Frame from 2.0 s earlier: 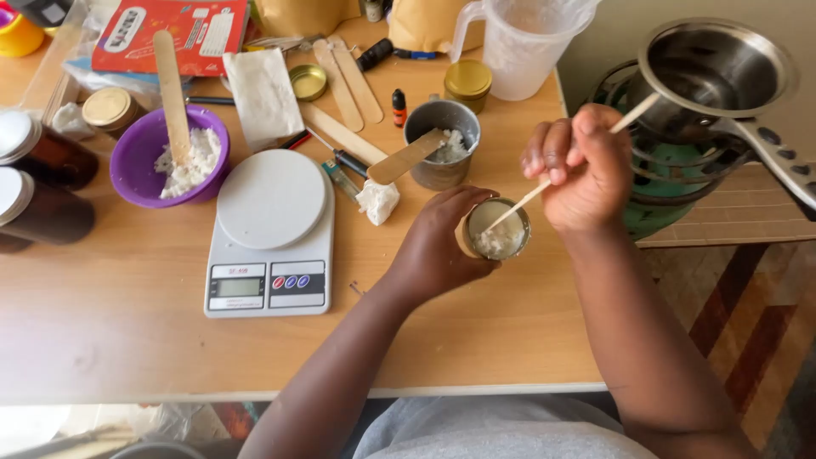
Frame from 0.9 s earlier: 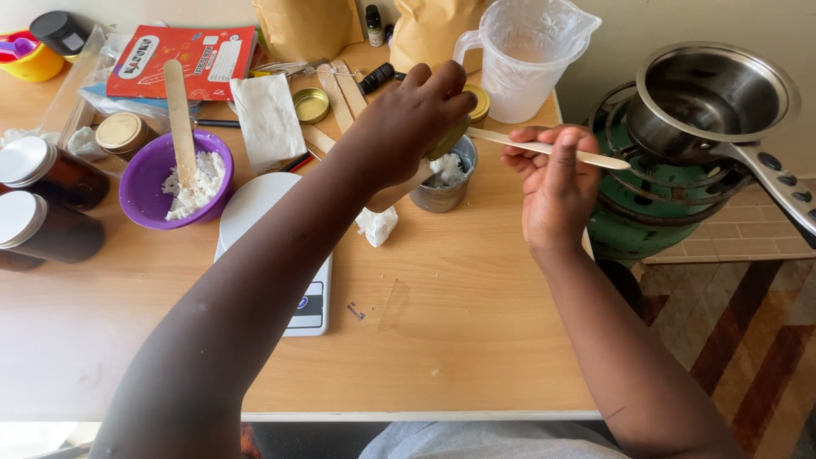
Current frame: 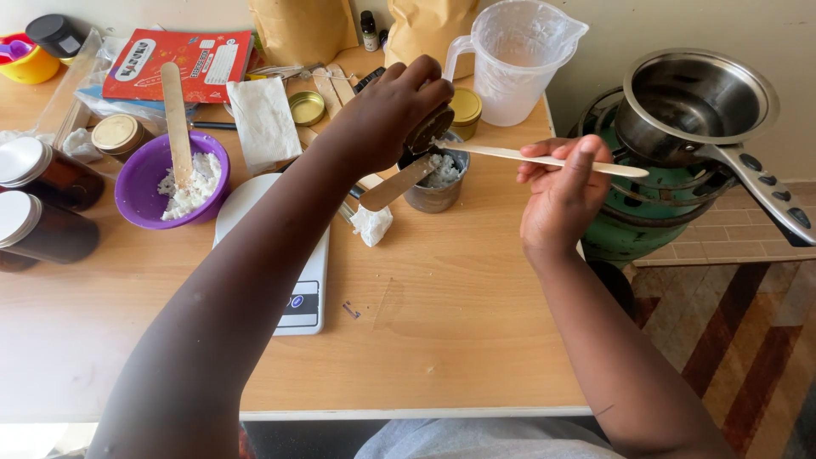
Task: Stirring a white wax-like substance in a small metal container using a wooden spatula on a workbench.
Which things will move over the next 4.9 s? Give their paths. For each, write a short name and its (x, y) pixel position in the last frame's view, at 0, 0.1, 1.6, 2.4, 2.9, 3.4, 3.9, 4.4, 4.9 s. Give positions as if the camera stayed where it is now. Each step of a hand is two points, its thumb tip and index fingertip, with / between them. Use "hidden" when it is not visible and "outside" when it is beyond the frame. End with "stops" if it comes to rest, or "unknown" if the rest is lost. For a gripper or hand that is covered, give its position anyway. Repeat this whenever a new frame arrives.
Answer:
small round metal tin of white wax: (430, 128) (429, 128) (414, 76) (477, 272) stops
pale wooden spatula: (542, 159) (543, 156) (514, 166) (519, 160) (473, 191) (481, 177) (506, 166) (494, 173) (481, 189)
darker brown wooden spatula: (396, 185) (396, 185) (396, 185) (396, 185) (376, 178) (365, 182) (380, 187) (379, 189) (366, 181)
left hand: (410, 128)/(445, 100) (411, 128)/(443, 101) (390, 107)/(415, 43) (473, 264)/(453, 225) (366, 176)/(397, 205) (343, 192)/(377, 212) (366, 197)/(383, 219) (365, 203)/(381, 221) (346, 193)/(374, 215)
right hand: (601, 146)/(565, 159) (598, 146)/(564, 159) (531, 152)/(518, 164) (543, 142)/(531, 150) (480, 192)/(462, 178) (491, 169)/(473, 160) (518, 155)/(514, 158) (496, 165)/(497, 170) (481, 184)/(476, 191)

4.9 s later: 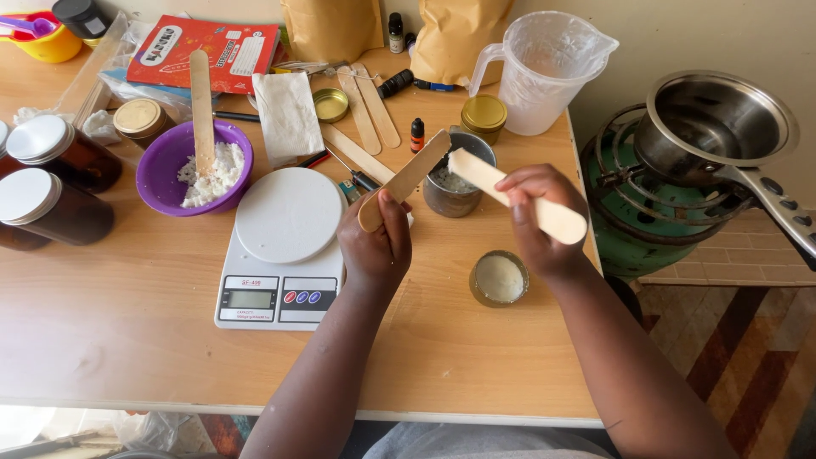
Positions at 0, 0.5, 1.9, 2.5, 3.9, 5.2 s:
pale wooden spatula: (516, 195) (504, 190) (546, 166) (548, 163) (538, 168) (535, 174)
darker brown wooden spatula: (405, 180) (410, 181) (420, 194) (422, 193) (424, 195) (417, 189)
left hand: (382, 191)/(406, 215) (390, 194)/(411, 217) (401, 202)/(410, 220) (402, 196)/(415, 215) (401, 198)/(417, 220) (386, 194)/(409, 217)
right hand: (518, 190)/(511, 197) (511, 182)/(496, 187) (571, 150)/(549, 165) (580, 145)/(552, 163) (550, 164)/(551, 150) (551, 171)/(539, 178)

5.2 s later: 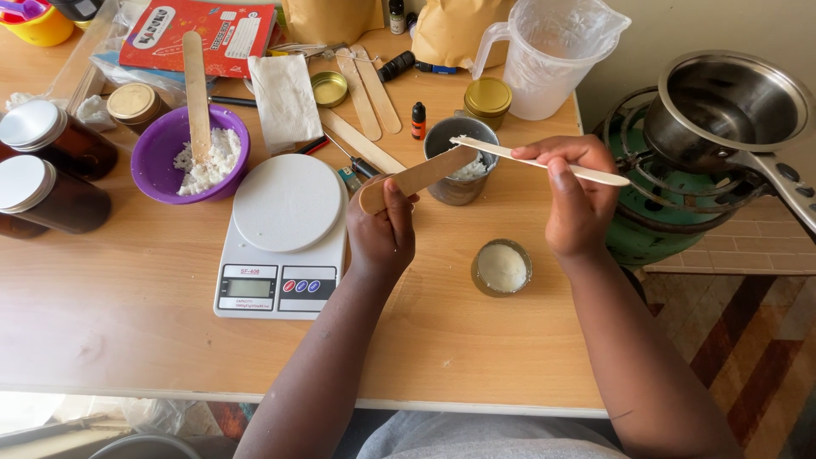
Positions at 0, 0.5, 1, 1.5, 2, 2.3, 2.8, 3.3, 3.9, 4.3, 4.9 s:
small round metal tin of white wax: (501, 268) (501, 268) (501, 268) (501, 268) (501, 268) (502, 260) (487, 243) stops
pale wooden spatula: (541, 161) (586, 147) (612, 153) (597, 159) (610, 171) (580, 186) (547, 216) (531, 217) (529, 191) (530, 182) (550, 199)
darker brown wooden spatula: (418, 177) (413, 161) (429, 177) (413, 146) stops
left hand: (386, 182)/(410, 206) (390, 161)/(408, 187) (476, 224)/(453, 226) (432, 179)/(415, 161) (495, 283)/(493, 217) (502, 297)/(504, 227) (493, 277)/(473, 223) stops
right hand: (558, 158)/(546, 165) (643, 138)/(615, 147) (697, 142)/(648, 148) (682, 139)/(639, 144) (690, 135)/(651, 145) (639, 139)/(593, 156) (603, 187)/(548, 212) (590, 216)/(535, 210) (589, 152)/(538, 169) (589, 124)/(538, 153) (639, 174)/(572, 182)

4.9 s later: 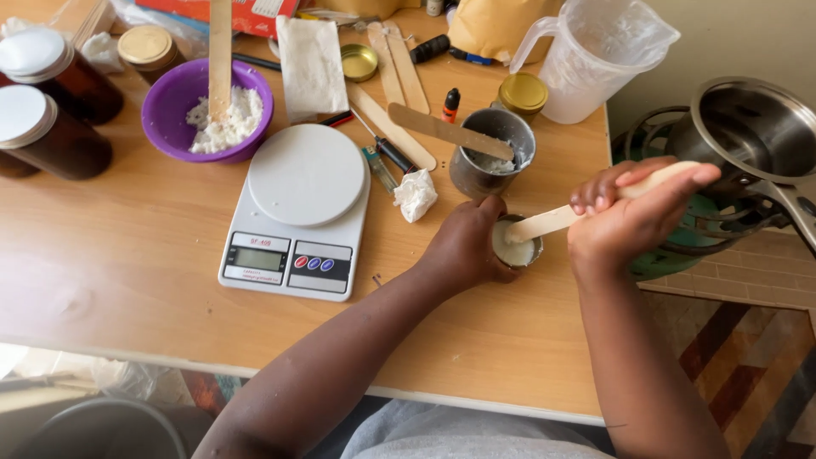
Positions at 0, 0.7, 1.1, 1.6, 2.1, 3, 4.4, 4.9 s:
pale wooden spatula: (603, 201) (592, 206) (587, 198) (578, 189) (619, 200) (585, 192) (593, 219) (583, 218)
left hand: (516, 276)/(503, 220) (515, 276)/(507, 220) (511, 278)/(507, 222) (512, 278)/(511, 219) (512, 281)/(508, 201) (504, 273)/(512, 215) stops
right hand: (711, 186)/(627, 187) (681, 199)/(608, 199) (685, 178)/(613, 184) (664, 136)/(596, 161) (731, 172)/(645, 184) (679, 160)/(605, 173) (642, 186)/(600, 207) (616, 187)/(581, 210)

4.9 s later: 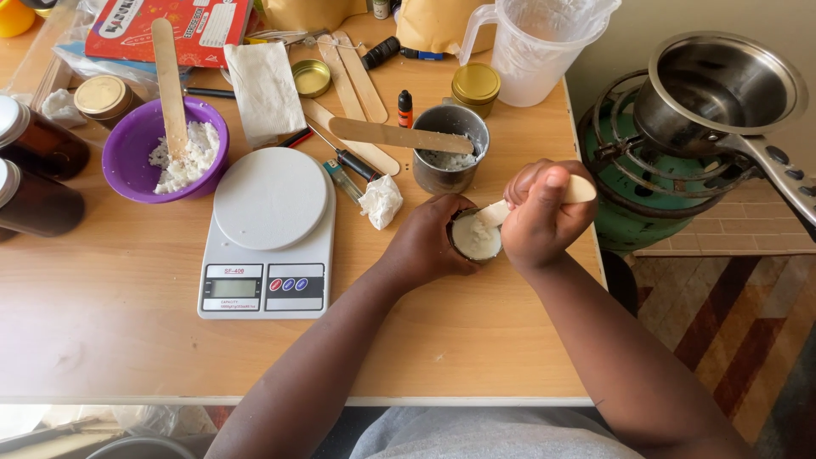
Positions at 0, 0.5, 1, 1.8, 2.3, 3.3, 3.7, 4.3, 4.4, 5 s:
pale wooden spatula: (533, 204) (527, 185) (524, 175) (501, 162) (545, 198) (526, 188) (521, 180) (538, 184) (547, 194) (527, 193)
left hand: (476, 268)/(474, 209) (472, 268)/(474, 209) (472, 271)/(473, 210) (469, 272)/(472, 234) (479, 279)/(477, 213) (471, 277)/(475, 222) (469, 279)/(476, 224) (472, 295)/(481, 193) (478, 292)/(477, 203) (477, 282)/(479, 220)
right hand: (557, 169)/(532, 195) (558, 140)/(528, 167) (562, 121)/(530, 153) (533, 94)/(512, 136) (576, 152)/(544, 180) (553, 145)/(523, 175) (552, 130)/(522, 159) (577, 133)/(543, 164) (582, 147)/(544, 178) (545, 150)/(521, 179)

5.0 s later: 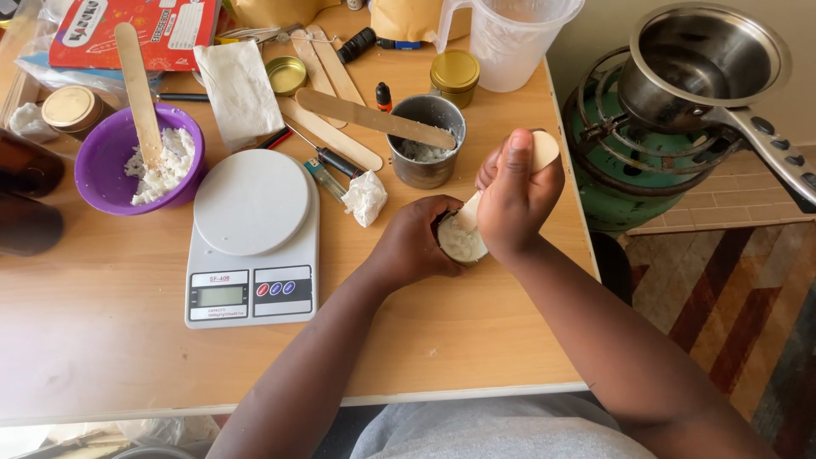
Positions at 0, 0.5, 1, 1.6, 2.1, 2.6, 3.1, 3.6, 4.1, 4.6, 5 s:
pale wooden spatula: (507, 181) (506, 167) (490, 164) (518, 193) (507, 168) (494, 169) (507, 187) (504, 166) (533, 179) (519, 183) (508, 167)
left hand: (466, 274)/(464, 211) (465, 275)/(467, 215) (454, 276)/(479, 215) (462, 275)/(463, 214) (459, 280)/(461, 219) (451, 281)/(465, 222) (455, 283)/(470, 220) (455, 280)/(468, 223) (457, 282)/(466, 195) (458, 272)/(458, 212) (458, 274)/(457, 210)
right hand: (523, 136)/(501, 167) (530, 108)/(504, 144) (512, 94)/(497, 136) (539, 154)/(512, 181) (539, 109)/(514, 144) (522, 104)/(499, 143) (519, 141)/(494, 173) (524, 104)/(505, 139) (574, 126)/(539, 157) (547, 143)/(514, 169) (541, 116)/(511, 148)

